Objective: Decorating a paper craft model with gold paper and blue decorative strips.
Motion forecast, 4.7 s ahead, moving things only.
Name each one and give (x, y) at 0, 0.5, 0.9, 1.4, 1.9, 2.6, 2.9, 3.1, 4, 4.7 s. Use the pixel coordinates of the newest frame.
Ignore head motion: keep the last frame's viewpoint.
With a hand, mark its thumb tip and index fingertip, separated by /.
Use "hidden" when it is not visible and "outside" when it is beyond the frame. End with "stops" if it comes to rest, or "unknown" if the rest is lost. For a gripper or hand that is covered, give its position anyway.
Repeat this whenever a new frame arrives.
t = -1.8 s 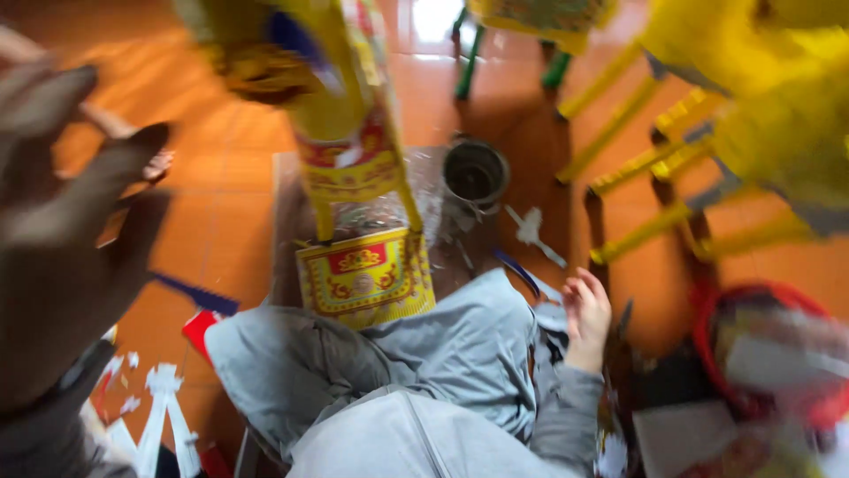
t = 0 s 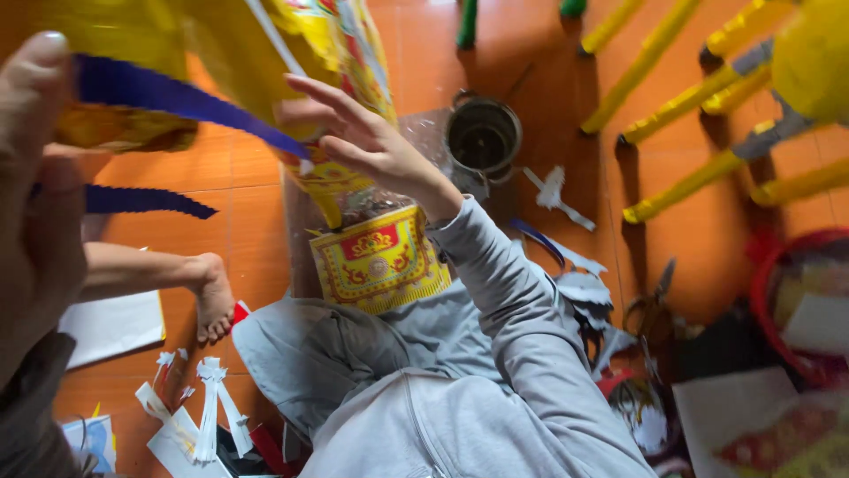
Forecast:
blue serrated paper strip: (192, 101) (268, 111) (275, 49) (211, 59) (202, 63) (256, 49) (258, 48) (257, 46) (273, 36) outside
blue serrated paper strip: (146, 199) (118, 174) (140, 185) (130, 206) (130, 206) (171, 193) (171, 194) (170, 195) (178, 200) (125, 241)
left hand: (54, 175)/(39, 85) (66, 154)/(92, 67) (77, 129)/(99, 57) (58, 165)/(71, 89) (40, 177)/(64, 95) (98, 131)/(139, 62) (112, 133)/(143, 60) (117, 133)/(140, 58) (130, 128)/(139, 43) (49, 125)/(41, 57)
right hand: (330, 154)/(303, 94) (389, 149)/(371, 108) (408, 37)/(402, 28) outside outside (301, 2)/outside (302, 7)/(312, 4) (302, 10)/(307, 7) (331, 39)/(304, 3) (365, 12)/outside

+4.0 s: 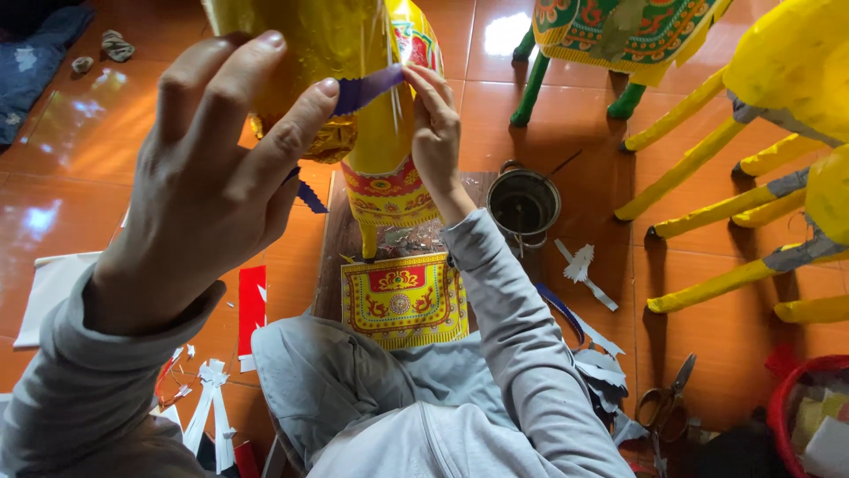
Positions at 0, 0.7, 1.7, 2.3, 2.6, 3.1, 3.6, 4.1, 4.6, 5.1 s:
blue serrated paper strip: (367, 88) (412, 47) (343, 101) (372, 112) (386, 110) (376, 113) (385, 116) hidden hidden hidden
blue serrated paper strip: (309, 197) (262, 221) (273, 389) (297, 380) (291, 388) (296, 382) (302, 383) (273, 311) (328, 317) (333, 289)
left hand: (287, 138)/(330, 82) (235, 126)/(264, 81) (238, 311)/(242, 299) (259, 295)/(274, 287) (250, 300)/(270, 294) (258, 298)/(276, 293) (263, 300)/(279, 294) (284, 312)/(279, 302) (317, 275)/(326, 266) (337, 268)/(346, 257)
right hand: (417, 97)/(403, 67) (444, 80)/(437, 43) (482, 209)/(480, 208) (448, 146)/(445, 117) (458, 109)/(449, 105) (425, 82)/(432, 76) (423, 84)/(422, 71) (467, 107)/(463, 86) (463, 228)/(459, 215) (395, 292)/(384, 277)

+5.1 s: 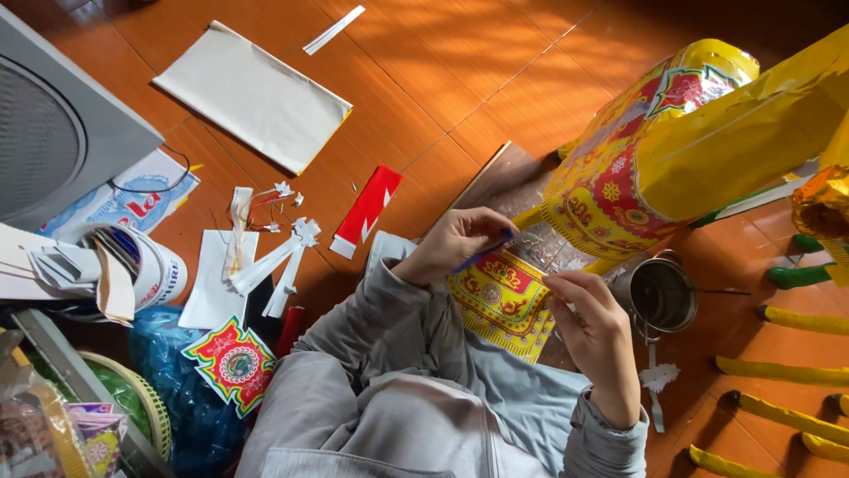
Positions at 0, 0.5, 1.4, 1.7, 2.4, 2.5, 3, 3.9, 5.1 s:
blue serrated paper strip: (483, 252) (526, 279) (633, 293) (737, 225) (804, 164) (806, 167) (811, 163) (785, 158) (758, 127)
left hand: (501, 238)/(513, 234) (544, 290)/(566, 256) (538, 268)/(550, 263) (591, 160)/(594, 164) (706, 99)/(709, 101) (722, 99)/(725, 101) (748, 98)/(744, 108) (738, 105)/(738, 108) (700, 205)/(750, 136)
right hand: (550, 300)/(552, 282) (547, 290)/(560, 273) (735, 327)/(758, 331) outside outside outside outside outside (819, 253)/outside

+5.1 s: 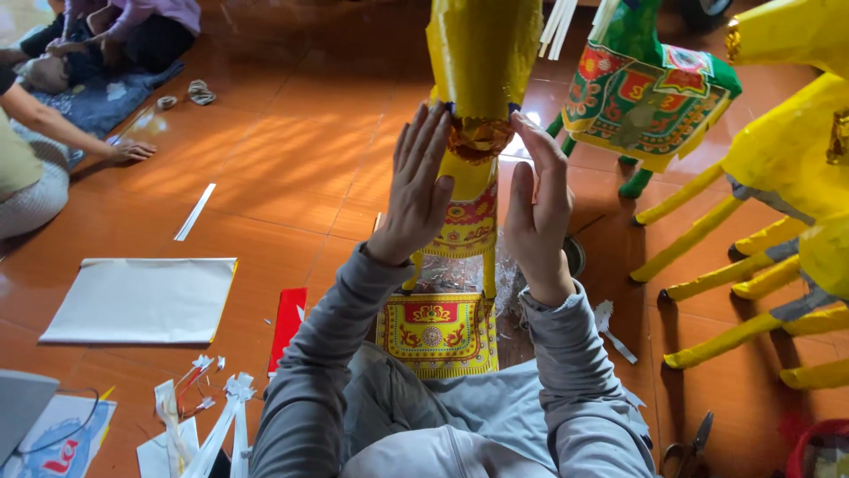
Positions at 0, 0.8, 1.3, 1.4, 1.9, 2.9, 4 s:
blue serrated paper strip: (513, 109) hidden hidden hidden (535, 114) hidden hidden
left hand: (448, 172)/(443, 116) (458, 151)/(449, 102) (447, 169)/(444, 149) (456, 176)/(454, 157) (476, 161)/(471, 158) (462, 162)/(459, 159) (439, 339)/(446, 331)
right hand: (522, 163)/(530, 127) (517, 164)/(533, 132) (479, 211)/(479, 182) (463, 215)/(473, 172) (477, 189)/(487, 132) (471, 207)/(474, 145) outside

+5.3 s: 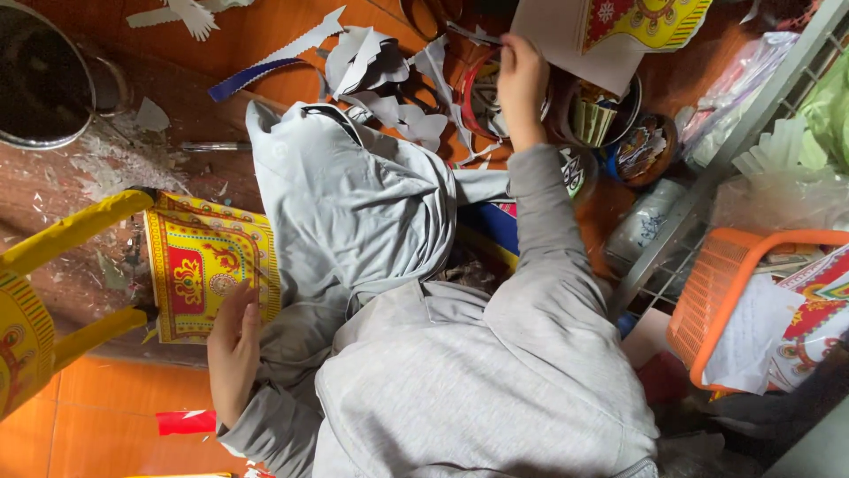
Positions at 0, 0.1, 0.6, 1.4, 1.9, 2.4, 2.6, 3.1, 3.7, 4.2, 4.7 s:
long white-backed blue paper strip: (475, 36) (460, 29) (440, 33) (421, 52) (425, 44) (425, 44) (410, 34) (297, 86) (235, 230) (247, 244) (259, 215)
left hand: (251, 305)/(246, 285) (252, 306)/(247, 286) (250, 311)/(244, 291) (257, 305)/(250, 282) (270, 296)/(264, 273) (269, 296)/(262, 274) (265, 300)/(259, 279) (253, 285)/(248, 263) (250, 267)/(253, 249) (214, 303)/(214, 291) (213, 283)/(216, 280)
right hand: (502, 46)/(498, 38) (483, 48)/(471, 37) (442, 23)/outside (450, 27)/(446, 20) (413, 111)/(407, 96) (363, 94)/(354, 84) (385, 72)/(374, 63) (326, 85)/(320, 47) (303, 146)/(284, 146) (349, 141)/(345, 147) (350, 96)/(358, 108)

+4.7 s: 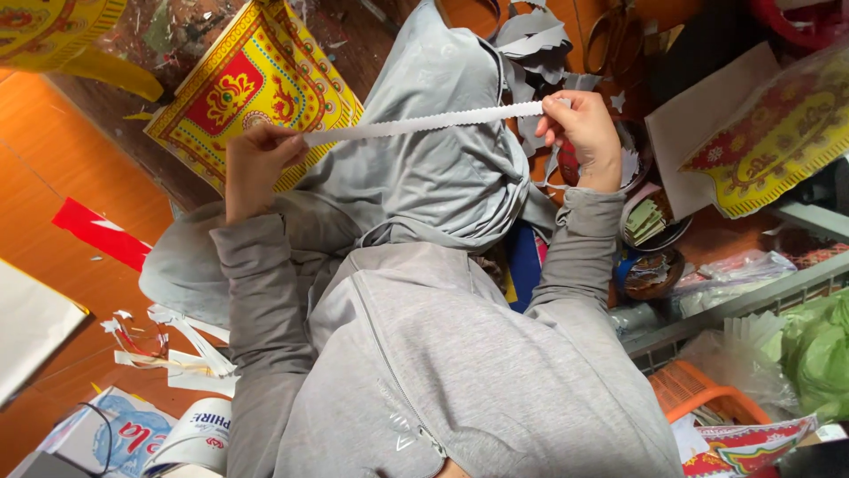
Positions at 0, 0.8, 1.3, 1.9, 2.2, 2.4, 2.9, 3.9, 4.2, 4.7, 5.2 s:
long white-backed blue paper strip: (424, 123) (422, 115) (390, 108) (335, 124) (325, 134) (323, 137) (338, 167) (316, 182) (324, 167) (307, 163) (306, 150)
left hand: (296, 136)/(297, 135) (291, 139)/(294, 141) (277, 140)/(279, 137) (258, 163)/(256, 157) (249, 175)/(247, 172) (245, 179)/(242, 174) (365, 171)/(353, 114) (342, 173)/(334, 169) (345, 168)/(333, 169) (311, 173)/(311, 164) (311, 154)/(316, 137)
right hand: (546, 99)/(540, 112) (548, 87)/(543, 97) (548, 30)/(539, 28) (479, 23)/(468, 15) (449, 26)/(445, 16) (444, 33)/(439, 25) (384, 101)/(374, 89) (349, 168)/(347, 155) (351, 157)/(351, 153) (353, 151)/(346, 143) (341, 148)/(334, 134)

